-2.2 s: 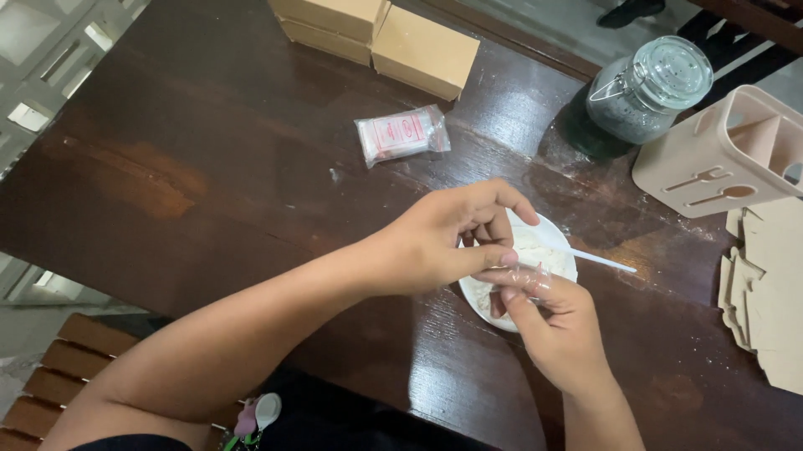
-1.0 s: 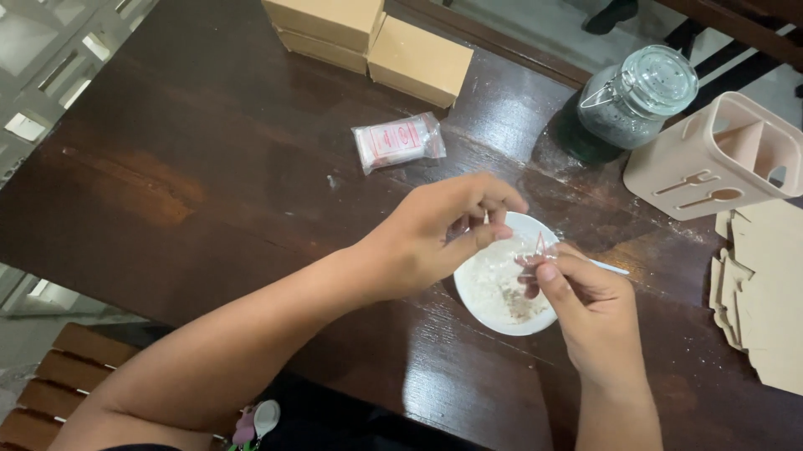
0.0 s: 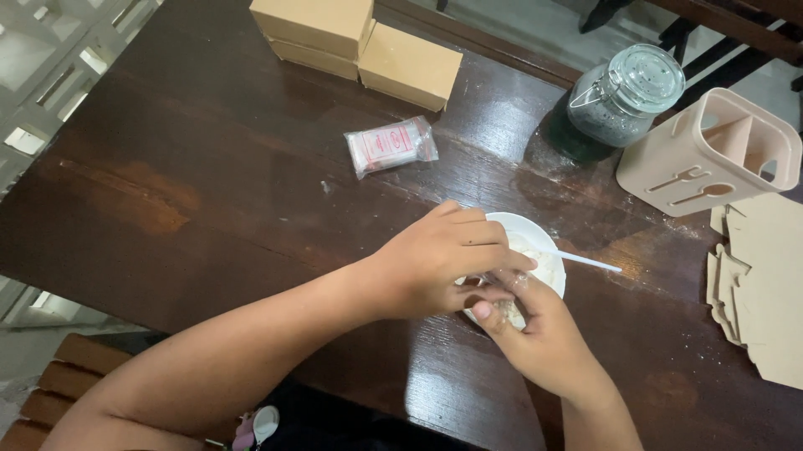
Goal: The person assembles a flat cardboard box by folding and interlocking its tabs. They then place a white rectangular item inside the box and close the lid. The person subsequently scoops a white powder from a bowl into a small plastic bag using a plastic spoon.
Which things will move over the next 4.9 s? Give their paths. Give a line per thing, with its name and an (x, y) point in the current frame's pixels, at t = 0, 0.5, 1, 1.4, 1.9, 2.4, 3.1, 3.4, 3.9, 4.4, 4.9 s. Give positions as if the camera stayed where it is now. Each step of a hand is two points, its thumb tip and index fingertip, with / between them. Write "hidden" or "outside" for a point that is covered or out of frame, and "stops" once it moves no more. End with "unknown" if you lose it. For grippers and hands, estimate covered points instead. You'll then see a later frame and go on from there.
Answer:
small clear zip bag with red line: (512, 281) (540, 263) (550, 251) (518, 271) (506, 267) (465, 199) (468, 209) (473, 202) (478, 214) (481, 226) (482, 229)
white plastic spoon: (566, 256) (566, 256) (566, 256) (566, 256) (566, 256) (566, 256) (586, 220) (581, 195) (585, 190) (590, 201) (579, 207)
left hand: (512, 284)/(529, 269) (509, 288)/(529, 199) (499, 237)/(501, 185) (516, 295)/(530, 252) (510, 281)/(513, 251) (489, 218)/(487, 189) (491, 232)/(493, 202) (495, 227)/(495, 193) (500, 239)/(502, 201) (500, 252)/(506, 214) (502, 257)/(506, 219)
right hand: (480, 303)/(470, 298) (535, 274)/(498, 254) (555, 270)/(532, 220) (537, 285)/(487, 272) (553, 291)/(490, 261) (601, 274)/(605, 239) (615, 245)/(593, 243) (629, 227)/(604, 236) (633, 235)/(609, 242) (634, 239)/(613, 248) (627, 242)/(602, 249)

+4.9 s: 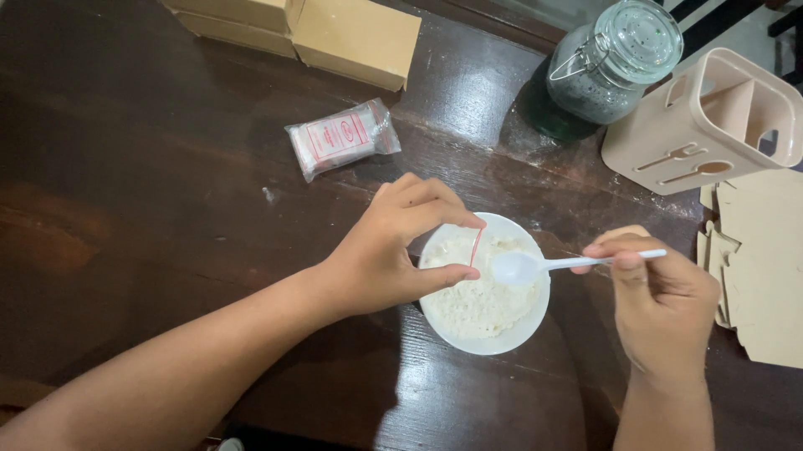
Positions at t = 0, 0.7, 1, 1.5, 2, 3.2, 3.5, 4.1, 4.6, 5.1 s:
small clear zip bag with red line: (452, 246) (456, 261) (453, 263) (455, 270) (455, 272) (461, 257) (461, 259) (464, 272) (460, 274) (459, 264)
white plastic spoon: (573, 262) (582, 281) (581, 286) (565, 294) (583, 298) (672, 288) (667, 299) (602, 306) (588, 313) (623, 307)
left hand: (477, 278)/(480, 233) (481, 305)/(490, 257) (479, 305)/(488, 259) (481, 314)/(490, 266) (482, 307)/(496, 260) (479, 287)/(486, 249) (479, 291)/(490, 250) (486, 313)/(497, 263) (486, 314)/(495, 264) (481, 299)/(489, 254)
right hand: (622, 252)/(592, 255) (646, 285)/(609, 272) (652, 284)/(612, 268) (646, 288)/(606, 273) (641, 291)/(607, 271) (646, 245)/(607, 254) (671, 267)/(627, 263) (662, 282)/(620, 268) (660, 283)/(619, 272) (696, 283)/(663, 270)

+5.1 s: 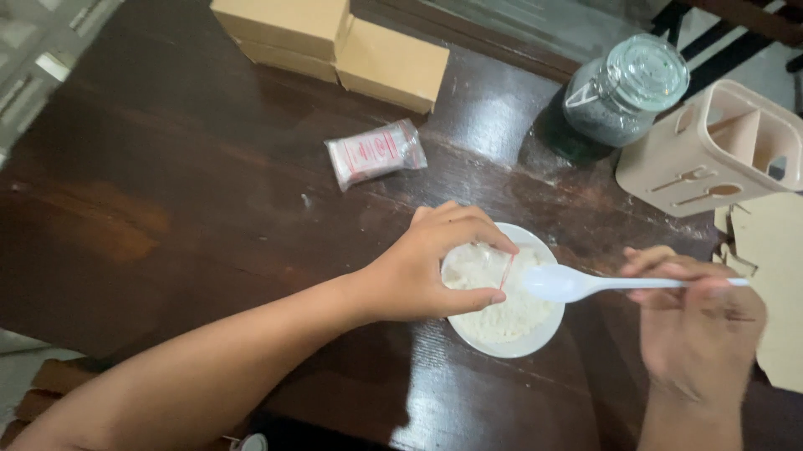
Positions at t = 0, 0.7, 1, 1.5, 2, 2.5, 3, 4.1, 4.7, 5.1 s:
small clear zip bag with red line: (481, 266) (447, 191) (471, 213) (474, 233) (476, 254) (481, 272) (482, 274) (482, 282) (482, 287) (483, 289)
white plastic spoon: (625, 283) (600, 277) (591, 291) (585, 283) (598, 275) (599, 284) (597, 287) (586, 289) (582, 293) (583, 296)
left hand: (500, 298)/(509, 258) (435, 204)/(471, 181) (474, 230)/(488, 206) (491, 256)/(499, 225) (493, 285)/(502, 245) (503, 306)/(513, 264) (502, 308)/(514, 268) (502, 317)/(513, 271) (501, 319)/(510, 276) (503, 323)/(511, 283)
right hand: (702, 290)/(671, 279) (661, 253)/(633, 258) (635, 257)/(608, 280) (627, 249)/(599, 270) (651, 254)/(620, 265) (673, 290)/(641, 275) (668, 288)/(632, 280) (651, 294)/(617, 285) (640, 296)/(612, 290) (653, 301)/(610, 296)

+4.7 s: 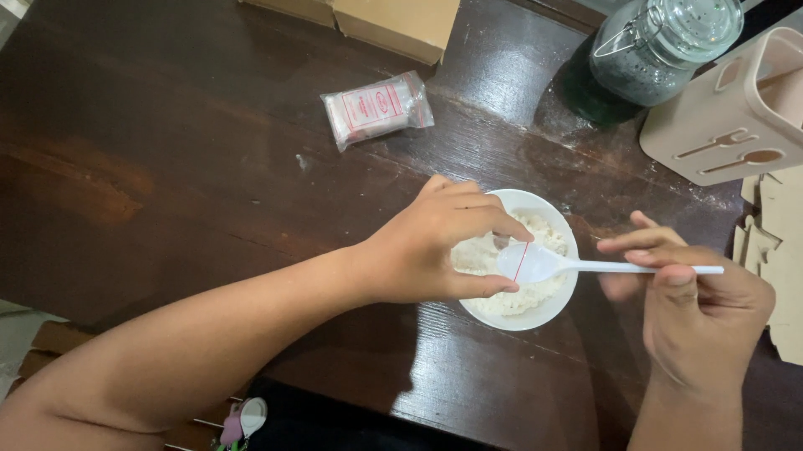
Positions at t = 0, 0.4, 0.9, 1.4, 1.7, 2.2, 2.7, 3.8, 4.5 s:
small clear zip bag with red line: (492, 257) (493, 260) (493, 262) (493, 263) (493, 263) (500, 240) (499, 187) (486, 212) (492, 248)
white plastic spoon: (602, 266) (603, 269) (606, 277) (605, 277) (604, 276) (651, 252) (638, 231) (649, 242) (627, 267)
left hand: (511, 292)/(523, 246) (512, 296)/(524, 254) (514, 299)/(524, 258) (516, 300)/(524, 258) (516, 298)/(525, 257) (519, 272)/(525, 230) (500, 214)/(510, 175) (508, 242)/(514, 202) (516, 288)/(527, 244)
right hand: (671, 271)/(636, 262) (687, 277)/(634, 270) (666, 287)/(610, 274) (659, 287)/(611, 275) (662, 285)/(609, 276) (717, 259)/(664, 246) (687, 225)/(648, 228) (701, 246)/(665, 238) (671, 281)/(649, 260)

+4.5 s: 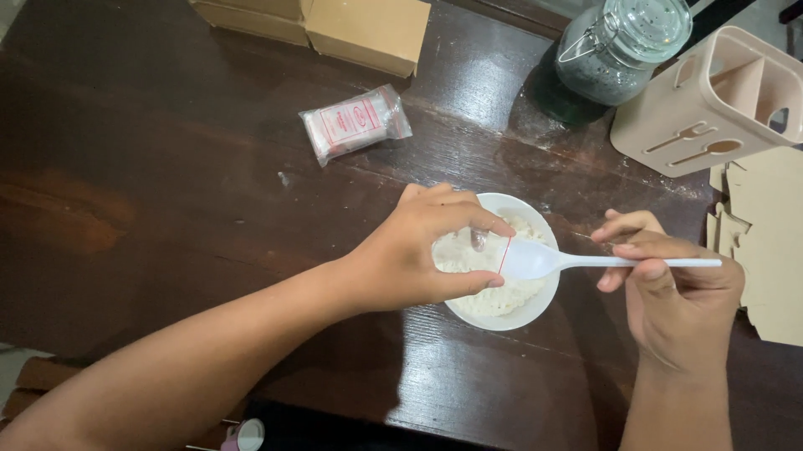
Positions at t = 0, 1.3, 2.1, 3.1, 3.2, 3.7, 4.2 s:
small clear zip bag with red line: (473, 251) (464, 200) (463, 216) (472, 249) (471, 249) (472, 249) (423, 155)
white plastic spoon: (602, 261) (586, 264) (587, 256) (600, 262) (599, 261) (609, 259) (596, 223)
left hand: (499, 288)/(506, 244) (479, 215)/(483, 190) (486, 233)/(491, 203) (497, 285)/(507, 239) (498, 286)/(506, 240) (496, 283)/(506, 236) (419, 142)/(458, 132)
right hand: (643, 271)/(622, 253) (616, 240)/(589, 260) (624, 234)/(594, 251) (657, 266)/(621, 253) (656, 267)/(620, 252) (672, 259)/(633, 251) (639, 213)/(611, 217)

